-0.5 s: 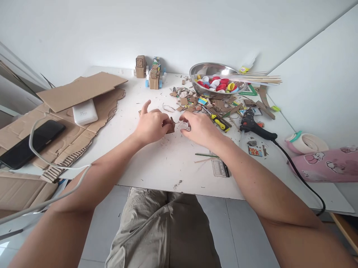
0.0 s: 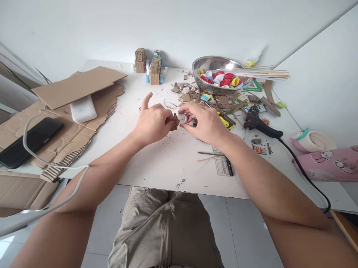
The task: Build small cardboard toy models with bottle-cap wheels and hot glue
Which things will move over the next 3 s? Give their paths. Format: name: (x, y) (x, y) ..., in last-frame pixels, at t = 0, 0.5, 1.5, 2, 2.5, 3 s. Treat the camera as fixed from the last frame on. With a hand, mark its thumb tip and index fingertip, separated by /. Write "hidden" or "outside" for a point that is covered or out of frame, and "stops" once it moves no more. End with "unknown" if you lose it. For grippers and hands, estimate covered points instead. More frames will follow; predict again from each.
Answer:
white bottle cap: (182, 118) (183, 119) (189, 124) stops
left hand: (169, 121)/(170, 129) (170, 121)/(170, 129) (176, 125)/(173, 131) stops
right hand: (180, 124)/(174, 117) (180, 125)/(174, 119) (182, 129)/(182, 123) (179, 130)/(180, 120) stops

